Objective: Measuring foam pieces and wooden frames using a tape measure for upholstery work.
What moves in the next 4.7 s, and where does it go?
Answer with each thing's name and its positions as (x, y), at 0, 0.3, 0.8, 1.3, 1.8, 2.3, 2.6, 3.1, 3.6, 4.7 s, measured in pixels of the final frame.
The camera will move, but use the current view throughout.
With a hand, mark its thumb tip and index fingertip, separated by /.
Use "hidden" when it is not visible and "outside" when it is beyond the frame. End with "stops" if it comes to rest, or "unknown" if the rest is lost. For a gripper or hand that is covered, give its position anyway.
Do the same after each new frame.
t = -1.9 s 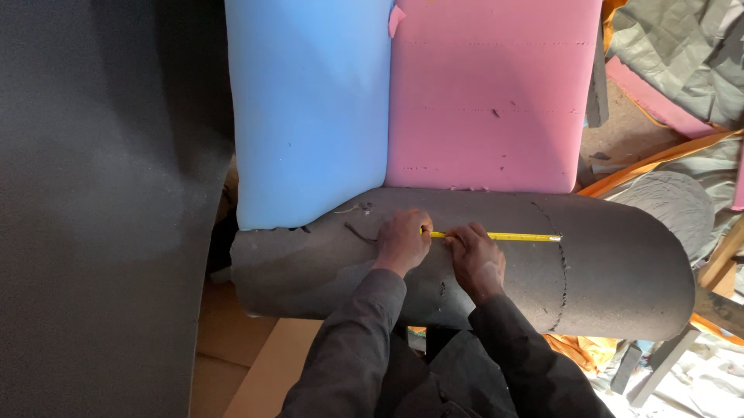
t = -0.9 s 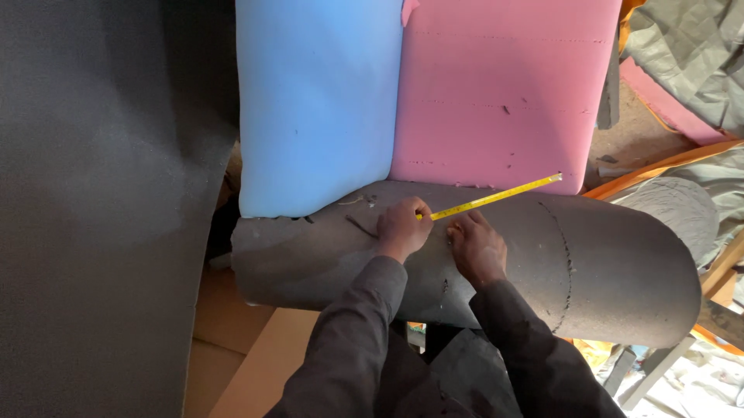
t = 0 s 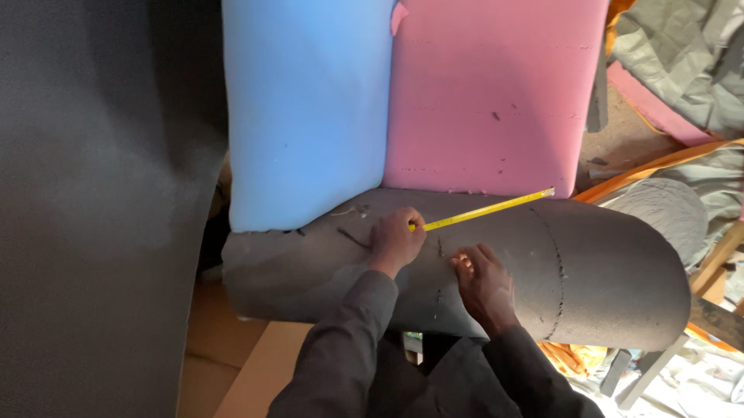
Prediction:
yellow tape measure: (479, 212) (475, 216) (470, 211) (474, 211) (433, 210) (430, 207) (473, 188) (471, 184) (470, 186) (456, 200)
left hand: (420, 228)/(423, 228) (417, 214)/(420, 217) (418, 207)/(421, 208) (418, 206)/(422, 208) (423, 204)/(425, 208) (420, 200)/(422, 207) (415, 196)/(421, 201) (414, 194)/(420, 199) (416, 196)/(422, 201) (410, 198)/(414, 200)
right hand: (452, 261)/(455, 261) (472, 247)/(478, 249) (472, 237)/(474, 241) (473, 230)/(474, 231) (442, 208)/(443, 209) (440, 209)/(441, 212) (442, 208)/(443, 210) (443, 213)/(444, 213) (442, 212)/(445, 218) (459, 216)/(460, 216)

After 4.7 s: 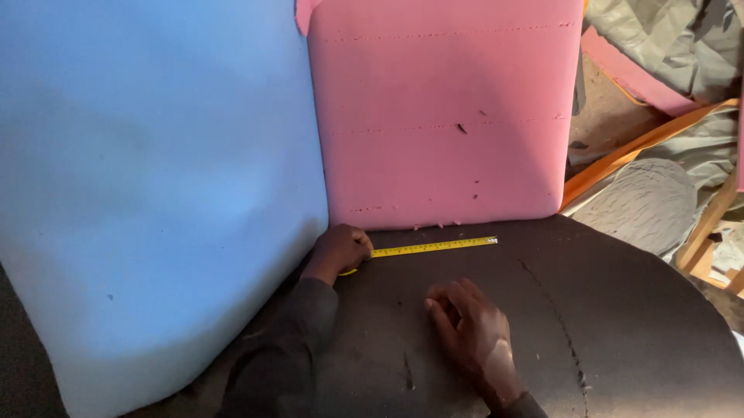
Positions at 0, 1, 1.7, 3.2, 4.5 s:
yellow tape measure: (425, 247) (389, 252) (403, 236) (418, 210) (422, 236)
left hand: (365, 253)/(372, 253) (380, 244)/(379, 247) (376, 235)/(377, 240) (369, 232)/(369, 234) (363, 231)/(369, 235)
right hand: (432, 302)/(433, 298) (397, 254)/(402, 250) (390, 250)/(401, 250) (405, 246)/(403, 242) (391, 243)/(393, 248)

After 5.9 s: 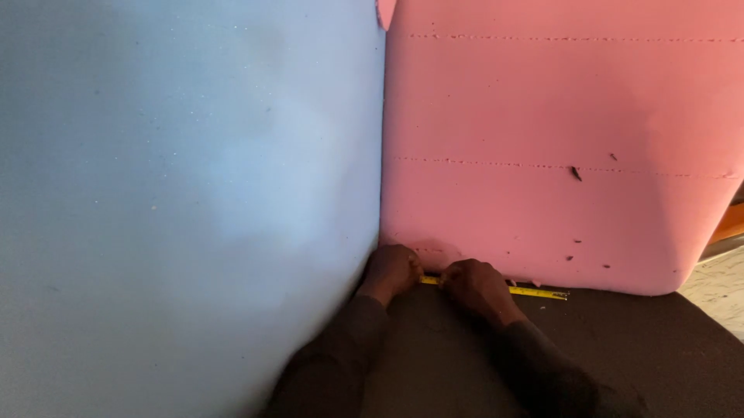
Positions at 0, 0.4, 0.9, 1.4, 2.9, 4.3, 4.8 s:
yellow tape measure: (431, 280) (488, 255) (487, 230) (490, 230) (483, 289) (484, 289) (481, 282)
left hand: (418, 265)/(420, 272) (420, 255)/(422, 261) (419, 258)/(420, 256) (421, 256)/(421, 255) (411, 279)/(418, 282) (411, 276)/(416, 280) (412, 275)/(415, 276)
right hand: (445, 284)/(448, 282) (447, 285)/(450, 277) (436, 285)/(449, 277) (432, 274)/(442, 271) (598, 294)/(590, 294) (560, 300)/(570, 291) (572, 301)/(569, 294)

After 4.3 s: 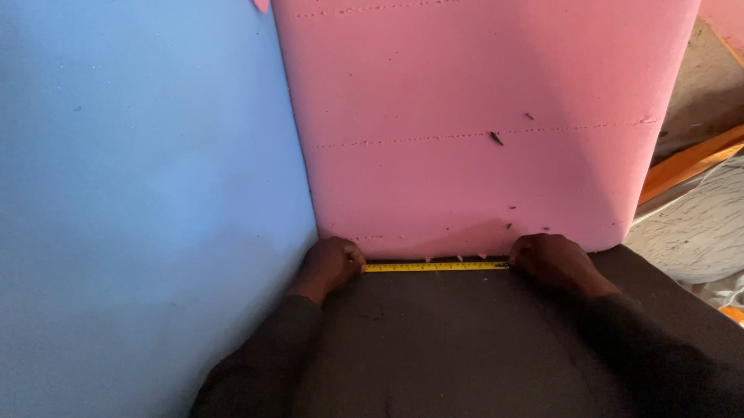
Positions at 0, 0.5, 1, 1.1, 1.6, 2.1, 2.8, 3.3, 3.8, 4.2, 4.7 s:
yellow tape measure: (434, 267) (431, 261) (432, 257) (433, 259) (433, 256) (425, 266) (434, 303) (442, 330) (441, 328) (398, 326) (375, 317)
left hand: (359, 265)/(365, 268) (360, 264)/(364, 264) (363, 261)/(365, 264) (363, 261)/(366, 263) (360, 259)/(364, 257) (346, 283)/(349, 281) (350, 303)/(359, 305) (350, 324)/(357, 326) (347, 321)/(356, 325) (354, 313)/(352, 324) (358, 307)/(357, 319)
right hand: (508, 268)/(520, 258) (519, 267)/(518, 260) (506, 263)/(519, 255) (506, 269)/(521, 258) (575, 314)/(575, 326) (478, 381)/(479, 376) (460, 415)/(459, 402) outside/(456, 405) outside/(453, 406) (401, 343)/(411, 336) (372, 327)/(390, 323)

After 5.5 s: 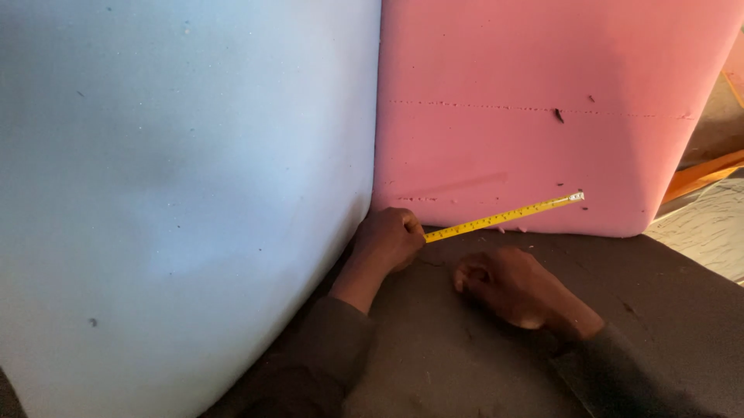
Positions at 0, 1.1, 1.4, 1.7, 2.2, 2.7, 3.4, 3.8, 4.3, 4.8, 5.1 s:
yellow tape measure: (498, 218) (507, 236) (507, 242) (506, 241) (537, 272) (546, 376) (486, 383) (465, 373) (561, 339) (550, 298) (558, 312)
left hand: (422, 233)/(422, 236) (417, 244)/(423, 249) (415, 241)/(421, 248) (415, 245)/(423, 249) (429, 268)/(436, 274) (438, 363)/(443, 363) (446, 371)/(443, 377) (443, 360)/(443, 367) (439, 349)/(438, 349) (425, 328)/(433, 331) (426, 333)/(434, 340)
right hand: (449, 275)/(462, 289) (476, 302)/(473, 315) (467, 288)/(467, 301) (473, 305)/(474, 321) (526, 397)/(521, 393) outside (495, 394)/(503, 391) (480, 390)/(489, 377) (485, 384)/(493, 368) (480, 345)/(497, 360) outside

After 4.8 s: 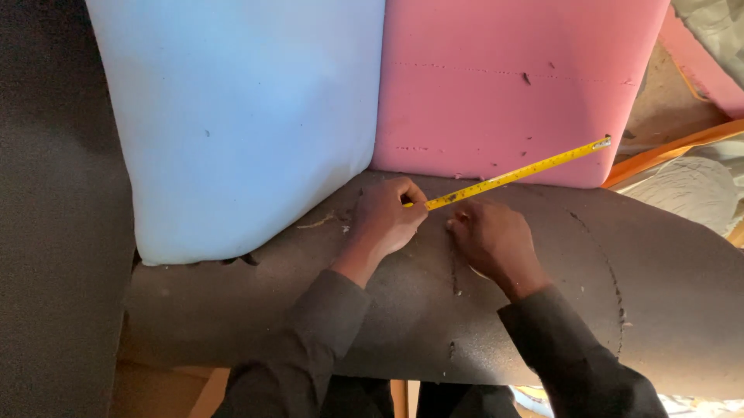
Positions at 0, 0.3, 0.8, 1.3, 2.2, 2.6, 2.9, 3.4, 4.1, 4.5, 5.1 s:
yellow tape measure: (507, 178) (512, 186) (545, 338) (535, 342) (538, 345) (538, 346) (537, 343) (533, 340) (532, 339) (535, 332) (535, 315)
left hand: (417, 209)/(423, 212) (418, 212)/(424, 217) (441, 316)/(443, 319) (433, 329)/(438, 330) (434, 328)/(440, 330) (436, 328)/(439, 331) (436, 328)/(438, 330) (437, 324)/(436, 327) (435, 325)/(436, 325) (436, 320)/(438, 318) (435, 303)/(437, 302)
right hand: (458, 222)/(470, 236) (464, 270)/(465, 279) (469, 408)/(463, 412) outside/(503, 408) (454, 323)/(462, 321) (456, 334)/(461, 328) (453, 349)/(460, 343) (454, 362)/(460, 357) (476, 366)/(477, 360) (471, 363)/(474, 359) (477, 363)/(480, 359)

